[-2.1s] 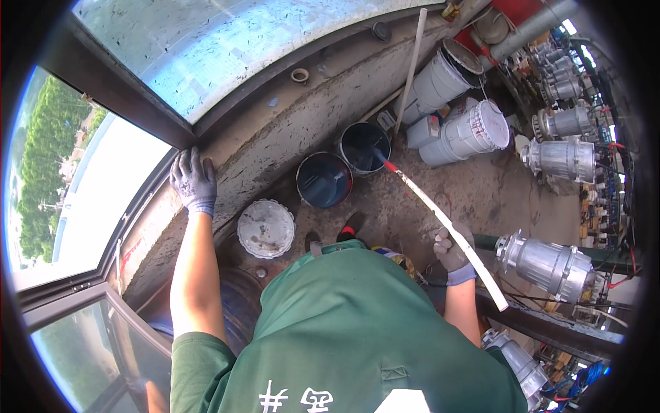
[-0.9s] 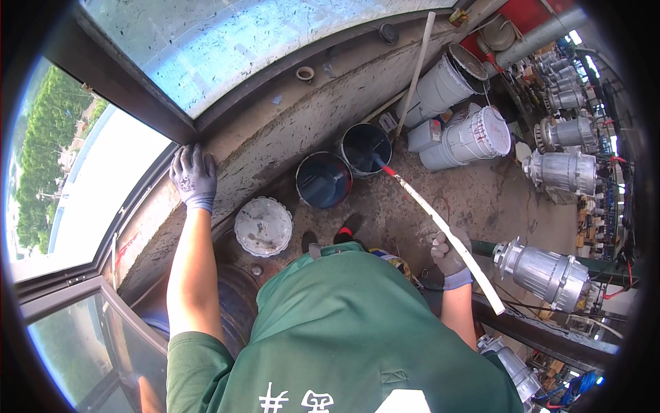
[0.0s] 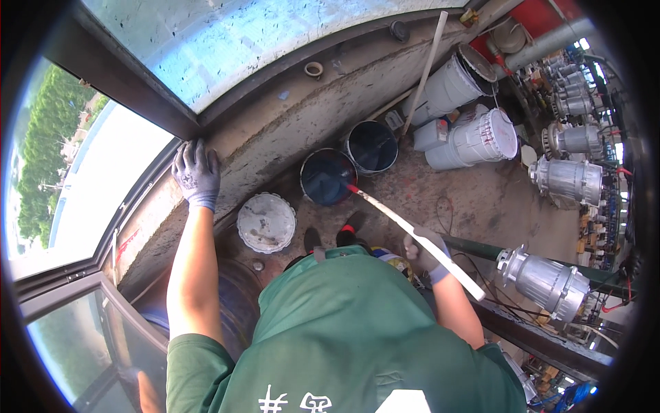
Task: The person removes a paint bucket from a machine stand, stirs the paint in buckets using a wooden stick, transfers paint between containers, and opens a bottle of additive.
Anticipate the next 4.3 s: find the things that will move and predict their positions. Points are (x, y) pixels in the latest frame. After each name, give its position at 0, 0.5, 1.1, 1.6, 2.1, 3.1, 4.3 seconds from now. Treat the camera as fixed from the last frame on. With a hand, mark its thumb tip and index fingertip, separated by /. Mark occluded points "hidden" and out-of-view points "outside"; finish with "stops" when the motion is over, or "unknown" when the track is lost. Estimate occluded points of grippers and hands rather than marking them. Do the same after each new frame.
long stirring stick with red tip: (409, 229) (362, 206) (374, 198) (286, 189) stops
left hand: (211, 152)/(199, 140) (213, 152)/(202, 137) (223, 154)/(210, 136) (222, 153)/(208, 134) (210, 155)/(196, 138) (310, 100)/(315, 75) (307, 95)/(306, 69)
right hand: (417, 228)/(408, 232) (370, 200)/(368, 194) (402, 194)/(405, 193) (349, 190)/(343, 179) (386, 239)/(387, 237) (367, 204)/(367, 208) (364, 188)/(362, 189)

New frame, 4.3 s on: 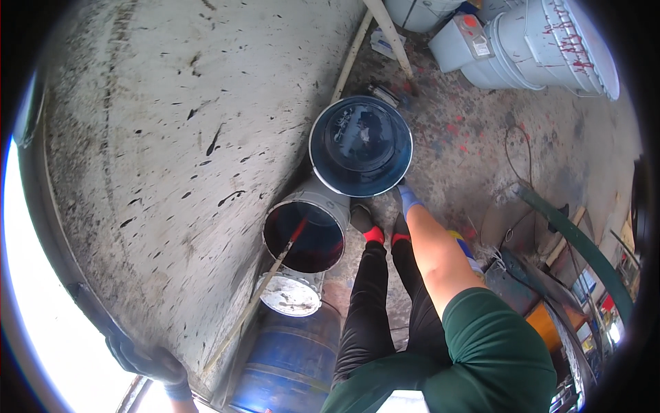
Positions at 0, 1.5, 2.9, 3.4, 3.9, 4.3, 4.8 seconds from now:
white paint bucket with blue interior: (361, 147) (366, 143) (364, 155) (408, 239) (415, 342) (415, 369) (421, 380)
left hand: (151, 347)/(117, 340) (153, 353)/(122, 341) (173, 337)/(146, 322) (164, 334)/(139, 326) (380, 373)/(379, 352) (457, 360)/(453, 340) outside
right hand: (389, 183)/(387, 180) (420, 150)/(409, 149) (400, 133)/(394, 131) (451, 202)/(442, 204) (471, 298)/(473, 313) (489, 321)/(473, 316) (467, 262)/(445, 254)

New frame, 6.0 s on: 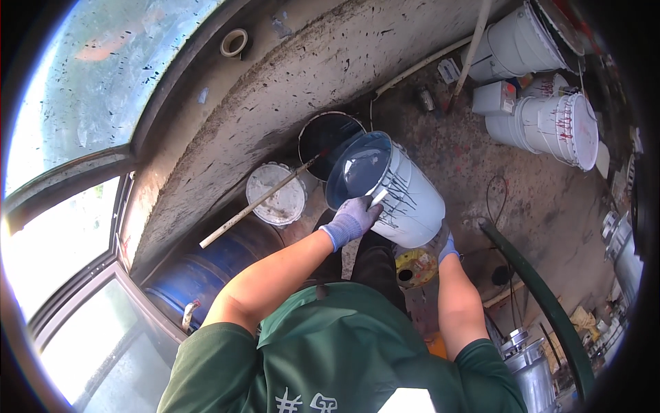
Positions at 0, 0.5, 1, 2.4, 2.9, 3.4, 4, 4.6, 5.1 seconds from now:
white paint bucket with blue interior: (386, 189) (383, 186) (382, 185) (381, 183) (382, 183) (374, 182) (369, 185) (398, 195) (397, 190)
left hand: (381, 206)/(370, 208) (379, 196)/(370, 197) (377, 185)/(370, 184) (370, 178)/(361, 175) (373, 179)/(366, 174) (377, 192)/(369, 190) (381, 215)/(375, 222) (413, 230)/(410, 234) (411, 230)/(409, 223)
right hand: (443, 216)/(430, 220) (442, 214)/(431, 218) (444, 211)/(434, 217) (441, 212)/(432, 214) (445, 212)/(433, 215) (442, 208)/(434, 213) (436, 205)/(422, 206) (453, 204)/(442, 204) (424, 206)/(401, 202)

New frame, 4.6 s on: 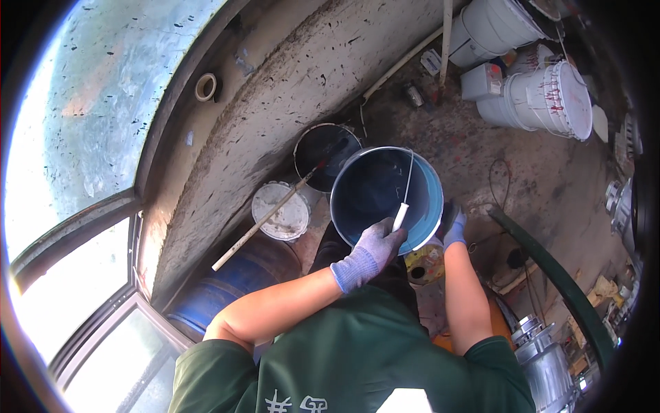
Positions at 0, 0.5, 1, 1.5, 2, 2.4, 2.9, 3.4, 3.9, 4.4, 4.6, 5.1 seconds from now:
long stirring stick with red tip: (268, 216) (268, 216) (268, 216) (268, 216) (268, 216) (268, 216) (268, 216) (268, 216) (268, 216) (268, 216) (268, 216) (274, 317)
white paint bucket with blue interior: (387, 201) (385, 196) (409, 192) (432, 165) (421, 132) (406, 116) stops
paint bucket with red-stained interior: (325, 155) (325, 155) (325, 155) (325, 155) (325, 155) (325, 155) (325, 155) (331, 155) (333, 157) (356, 184) (356, 193) (321, 226)
left hand: (406, 233)/(405, 237) (405, 233)/(403, 226) (283, 185)/(275, 154) (217, 127)/(190, 96) (219, 129)/(196, 98) (214, 129)/(192, 103) (207, 136)/(181, 110) (211, 136)/(185, 103) (216, 137)/(195, 108) (231, 230)/(217, 210) (258, 292)/(255, 288) (231, 373)/(221, 357)
right hand: (454, 197)/(443, 198) (411, 210)/(390, 208) (459, 211)/(449, 212) (444, 154)/(443, 160) (434, 125)/(435, 129) (447, 129)/(445, 135) (365, 197)/(372, 196) (349, 194)/(349, 192) (358, 182)/(359, 181) (393, 188)/(396, 192) (403, 191)/(404, 190) (362, 203)/(366, 203)

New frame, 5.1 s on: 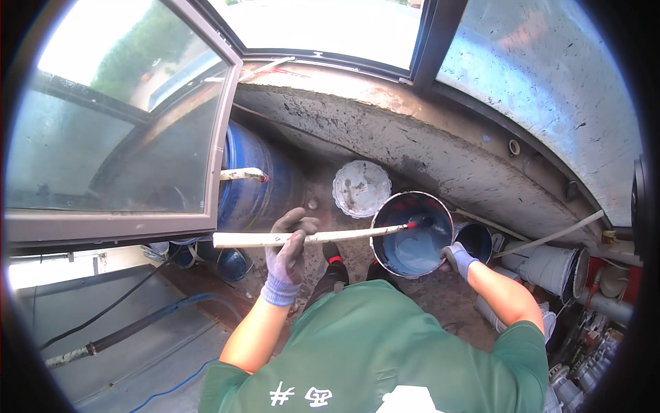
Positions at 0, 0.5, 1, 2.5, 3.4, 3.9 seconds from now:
long stirring stick with red tip: (322, 237) (296, 240) (302, 234) (410, 138) (406, 147) (366, 140)
paint bucket with red-stained interior: (411, 234) (370, 186) (356, 180) (278, 204) (294, 190) (278, 184)
left hand: (298, 234)/(300, 210) (256, 256)/(243, 221) (286, 245)/(281, 224) (312, 244)/(309, 239) (326, 203)/(321, 199) (301, 200)/(297, 199)
right hand: (442, 252)/(442, 255) (396, 211)/(395, 212) (386, 195)/(386, 200) (345, 106)/(345, 89) (344, 150)/(343, 116) (290, 146)/(310, 141)

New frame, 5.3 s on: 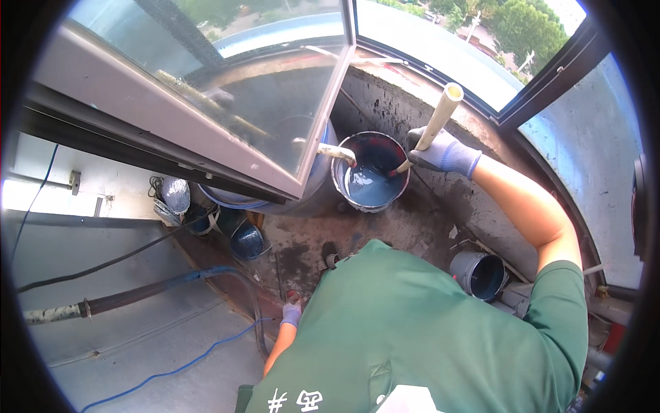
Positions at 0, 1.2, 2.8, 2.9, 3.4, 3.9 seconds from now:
long stirring stick with red tip: (425, 140) (440, 203) (449, 212) stops
hinged glass window sash: (222, 83) (209, 10) outside outside (444, 4) (444, 4)
left hand: (301, 300)/(299, 297) (240, 211)/(237, 195) (485, 141)/(477, 113) (485, 137)/(478, 109) (349, 189)/(343, 170) (275, 139)/(272, 103)
right hand: (412, 152)/(415, 146) (453, 196)/(448, 199) (434, 291)/(436, 286) (433, 292)/(435, 286) (432, 282)/(434, 274) (340, 174)/(337, 158)

